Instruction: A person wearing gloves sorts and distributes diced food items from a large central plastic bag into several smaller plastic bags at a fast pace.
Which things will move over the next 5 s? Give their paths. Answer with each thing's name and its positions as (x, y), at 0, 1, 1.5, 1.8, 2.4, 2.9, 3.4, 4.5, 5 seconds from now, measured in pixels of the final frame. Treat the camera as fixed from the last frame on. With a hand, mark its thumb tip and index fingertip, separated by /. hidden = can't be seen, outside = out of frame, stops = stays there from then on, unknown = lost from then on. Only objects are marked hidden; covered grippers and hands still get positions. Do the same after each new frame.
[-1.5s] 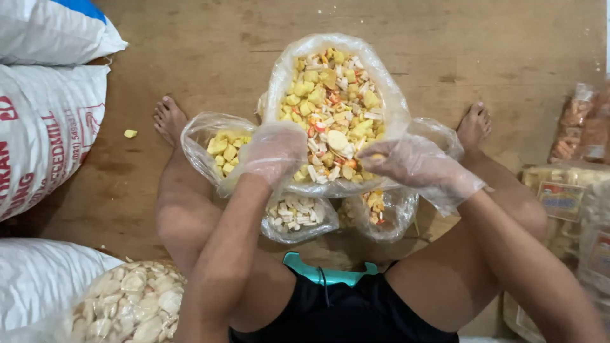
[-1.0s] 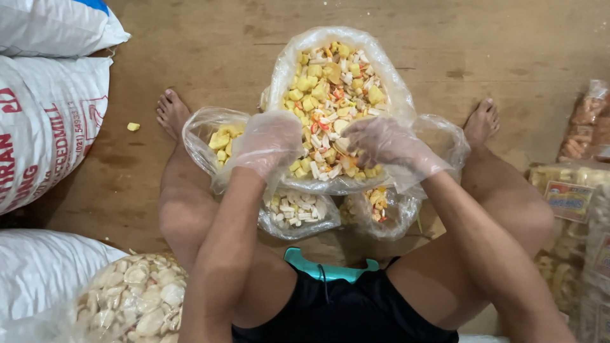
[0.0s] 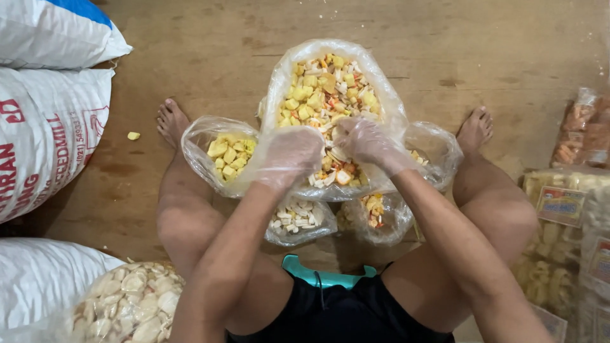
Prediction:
left hand: (310, 159)/(308, 161) (337, 152)/(336, 154) (337, 162)/(325, 164) (299, 201)/(294, 202) (324, 168)/(310, 165) (352, 148)/(343, 156) (288, 213)/(281, 217) (357, 144)/(335, 162) (314, 191)/(298, 195)
right hand: (335, 148)/(335, 136) (380, 167)/(376, 162) (371, 168)/(354, 160) (366, 157)/(348, 140) (345, 152)/(350, 147) (349, 145)/(349, 140) (343, 156)/(354, 153) (393, 129)/(377, 135) (355, 158)/(355, 142)

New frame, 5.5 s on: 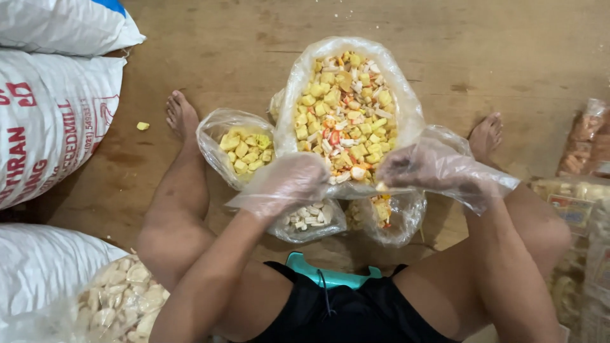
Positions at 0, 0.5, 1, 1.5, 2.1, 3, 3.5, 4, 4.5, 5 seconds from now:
orange-edged white food slice: (358, 173) (369, 168) (379, 164) hidden hidden hidden hidden hidden hidden hidden
left hand: (312, 191)/(308, 179) (341, 153)/(333, 149) (365, 174)/(353, 169) (333, 177)/(329, 180) (339, 177)/(334, 177) (279, 147)/(284, 141) (303, 137)/(289, 154) (295, 171)/(288, 174) (319, 190)/(316, 193) (325, 176)/(318, 179)
right hand: (383, 189)/(383, 185) (405, 192)/(400, 182) (388, 184)/(382, 169) (422, 203)/(413, 196) (388, 175)/(386, 172) (376, 157)/(386, 157) (424, 164)/(435, 163) (350, 186)/(358, 185) (340, 168)/(365, 171) (346, 174)/(357, 178)

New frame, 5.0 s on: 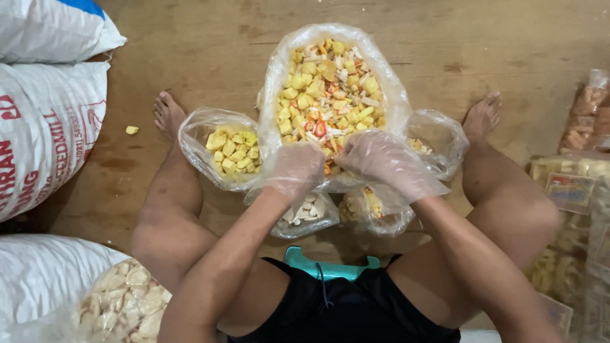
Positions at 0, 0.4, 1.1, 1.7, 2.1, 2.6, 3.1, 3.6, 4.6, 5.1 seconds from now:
orange and white food piece: hidden hidden hidden hidden hidden hidden (368, 146) (376, 162) hidden hidden
left hand: (314, 169)/(308, 172) (299, 170)/(297, 176) (284, 162)/(280, 167) (304, 149)/(303, 150) (305, 147)/(301, 148) (313, 153)/(306, 155) (372, 148)/(369, 149) (371, 162)/(373, 164) (315, 160)/(309, 167) (320, 162)/(309, 161)
right hand: (333, 165)/(346, 169) (337, 179)/(344, 180) (319, 142)/(322, 140) (363, 162)/(369, 164) (407, 188)/(408, 192) (378, 178)/(379, 171) (369, 169)/(367, 160) (367, 170)/(366, 167) (379, 137)/(379, 141) (348, 157)/(360, 158)

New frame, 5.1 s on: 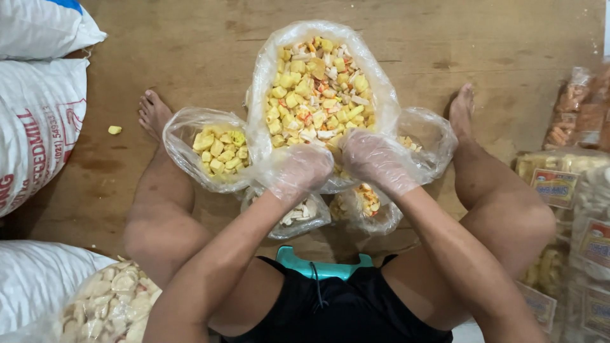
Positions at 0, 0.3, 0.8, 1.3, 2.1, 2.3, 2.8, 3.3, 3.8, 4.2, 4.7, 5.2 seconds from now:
orange food piece: hidden hidden (342, 149) (356, 156) hidden hidden hidden hidden hidden hidden hidden hidden
orange and white food piece: hidden hidden hidden hidden hidden hidden hidden hidden hidden hidden (347, 137) (390, 191)
left hand: (309, 162)/(297, 161) (304, 158)/(303, 155) (337, 151)/(324, 164) (352, 157)/(343, 162) (284, 139)/(290, 141) (269, 129)/(276, 130) (299, 146)/(297, 145) (300, 146)/(298, 146) (305, 144)/(302, 148) (309, 142)/(307, 145) (344, 144)/(332, 153) (398, 219)/(381, 219)
right hand: (336, 156)/(348, 157) (343, 156)/(354, 160) (346, 144)/(342, 142) (357, 153)/(360, 155) (352, 152)/(376, 157) (336, 158)/(362, 152) (333, 142)/(345, 145) (320, 161)/(325, 158) (316, 161)/(319, 160) (331, 163)/(328, 159) (355, 147)/(356, 139) (396, 203)/(400, 200)

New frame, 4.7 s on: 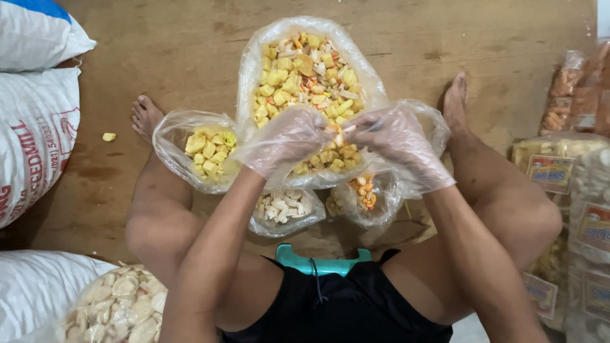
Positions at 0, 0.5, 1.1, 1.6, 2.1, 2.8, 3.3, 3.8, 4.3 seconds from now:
orange and white food piece: (335, 131) (380, 183) hidden hidden hidden hidden hidden hidden hidden
left hand: (332, 139)/(321, 149) (388, 211)/(372, 212) (366, 207)/(350, 190) (369, 236)/(360, 215) (275, 227)/(282, 244) (282, 145)/(282, 148) (298, 144)/(300, 151) (339, 168)/(344, 170) (326, 189)/(322, 197)
right hand: (341, 140)/(342, 133) (388, 195)/(392, 192) (369, 194)/(379, 197) (386, 207)/(406, 205) (397, 215)/(401, 186) (281, 121)/(282, 111) (300, 122)/(303, 110) (339, 179)/(343, 171) (380, 202)/(384, 202)

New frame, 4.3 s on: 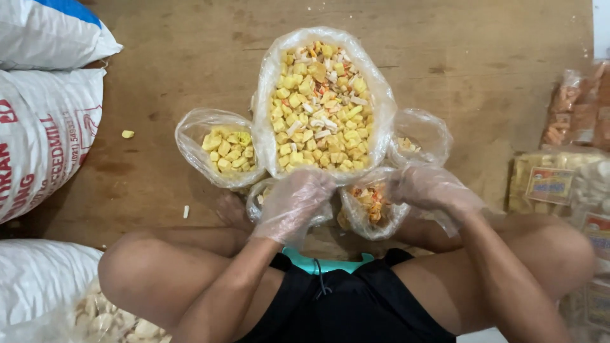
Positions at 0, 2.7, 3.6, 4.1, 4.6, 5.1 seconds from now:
left hand: (339, 185)/(334, 194) (301, 120)/(303, 121) (318, 157)/(318, 161) (315, 157)/(317, 164) (318, 152)/(319, 159) (335, 161)/(341, 167)
right hand: (390, 200)/(393, 200) (319, 117)/(320, 111) (390, 192)/(386, 188) (364, 155)/(359, 148) (345, 109)/(358, 105) (337, 88)/(351, 92)

